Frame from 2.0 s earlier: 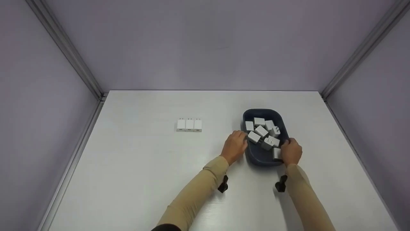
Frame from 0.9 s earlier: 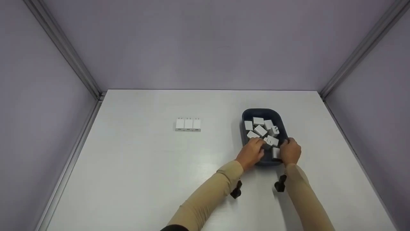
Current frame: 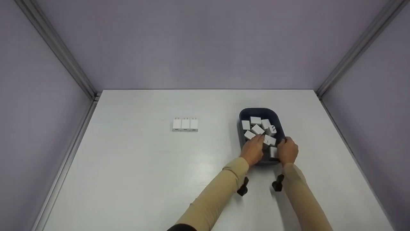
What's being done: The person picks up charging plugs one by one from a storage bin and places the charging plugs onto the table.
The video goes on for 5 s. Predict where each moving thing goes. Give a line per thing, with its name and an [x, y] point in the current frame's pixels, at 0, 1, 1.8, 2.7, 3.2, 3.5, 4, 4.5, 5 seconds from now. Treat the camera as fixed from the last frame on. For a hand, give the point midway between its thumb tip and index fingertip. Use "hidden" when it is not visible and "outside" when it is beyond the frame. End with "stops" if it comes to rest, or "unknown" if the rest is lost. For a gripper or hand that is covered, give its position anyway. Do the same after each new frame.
white charging plug: [265, 142] [266, 146] [265, 147] [265, 145] [266, 145] [266, 143] [263, 141] [257, 136] [249, 132]
left hand: [261, 141] [263, 145] [261, 146] [263, 143] [264, 143] [263, 141] [261, 138] [256, 133] [247, 129]

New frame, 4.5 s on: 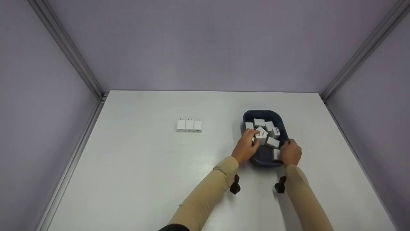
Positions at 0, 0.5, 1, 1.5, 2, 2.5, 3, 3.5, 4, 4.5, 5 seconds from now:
white charging plug: [261, 137] [252, 134] [246, 132] [237, 131] [232, 131] [222, 131] [216, 131] [215, 130] [214, 129] stops
left hand: [259, 135] [250, 130] [244, 128] [235, 129] [230, 128] [221, 127] [215, 127] [213, 127] [214, 128] [216, 130] [218, 132]

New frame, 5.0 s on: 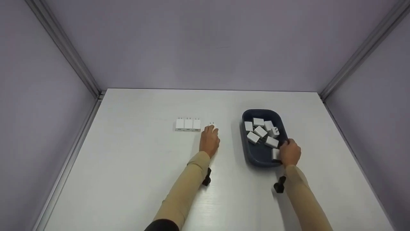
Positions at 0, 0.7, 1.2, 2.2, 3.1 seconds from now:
white charging plug: [213, 126] [208, 123] stops
left hand: [217, 132] [213, 130] [211, 130] [213, 130] [228, 132]

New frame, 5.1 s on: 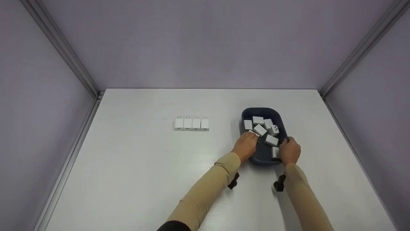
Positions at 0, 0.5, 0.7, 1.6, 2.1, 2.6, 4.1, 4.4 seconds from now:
white charging plug: [254, 134] [254, 134] [254, 135] hidden hidden hidden [263, 143] [260, 137]
left hand: [255, 139] [254, 140] [253, 142] [258, 145] [258, 146] [258, 146] [263, 141] [260, 136]

